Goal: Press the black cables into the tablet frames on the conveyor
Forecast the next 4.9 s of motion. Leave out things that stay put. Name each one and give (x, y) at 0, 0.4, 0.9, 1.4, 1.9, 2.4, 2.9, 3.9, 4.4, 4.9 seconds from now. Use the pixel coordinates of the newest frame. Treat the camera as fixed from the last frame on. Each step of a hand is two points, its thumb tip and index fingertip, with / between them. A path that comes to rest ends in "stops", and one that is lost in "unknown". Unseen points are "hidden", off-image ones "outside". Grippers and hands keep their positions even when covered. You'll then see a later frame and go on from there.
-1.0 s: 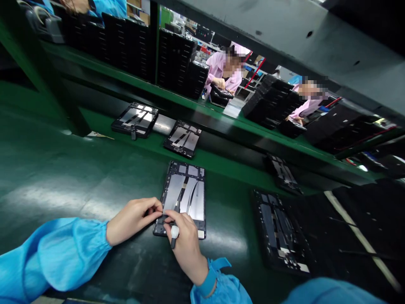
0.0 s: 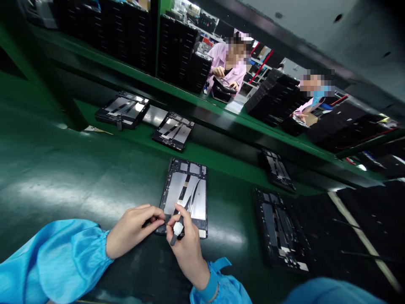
black pry tool with white tape: (178, 229) (180, 228) (179, 229) (180, 229) (181, 229) (182, 231) (183, 230) (184, 236) stops
left hand: (162, 218)/(163, 220) (165, 221)/(166, 223) (165, 222)/(166, 223) (166, 222)/(167, 223) (166, 224)/(168, 225) (169, 222)/(167, 228) (167, 224)/(169, 225) (166, 224)/(167, 224) (166, 227)/(169, 225) (167, 228)/(162, 235)
right hand: (171, 227)/(173, 206) (171, 226)/(174, 206) (171, 227)/(174, 207) (172, 227)/(174, 208) (172, 227)/(174, 209) (172, 228)/(174, 211) (171, 226)/(174, 211) (174, 226)/(172, 220) stops

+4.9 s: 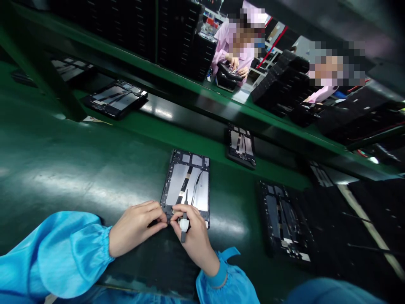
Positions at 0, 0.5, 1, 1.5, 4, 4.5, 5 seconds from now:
open tablet frame with black cables: (116, 99) (116, 99) (116, 99) (116, 99) (2, 80) outside (59, 165)
black pry tool with white tape: (184, 225) (181, 226) (203, 230) (203, 232) hidden hidden (225, 239)
left hand: (167, 219)/(163, 225) (148, 221)/(165, 221) (150, 222)/(167, 219) (147, 221)/(167, 219) outside outside (13, 182)/(5, 177)
right hand: (174, 220)/(171, 211) (176, 220)/(168, 210) (192, 221)/(183, 211) (190, 224)/(187, 227) unknown

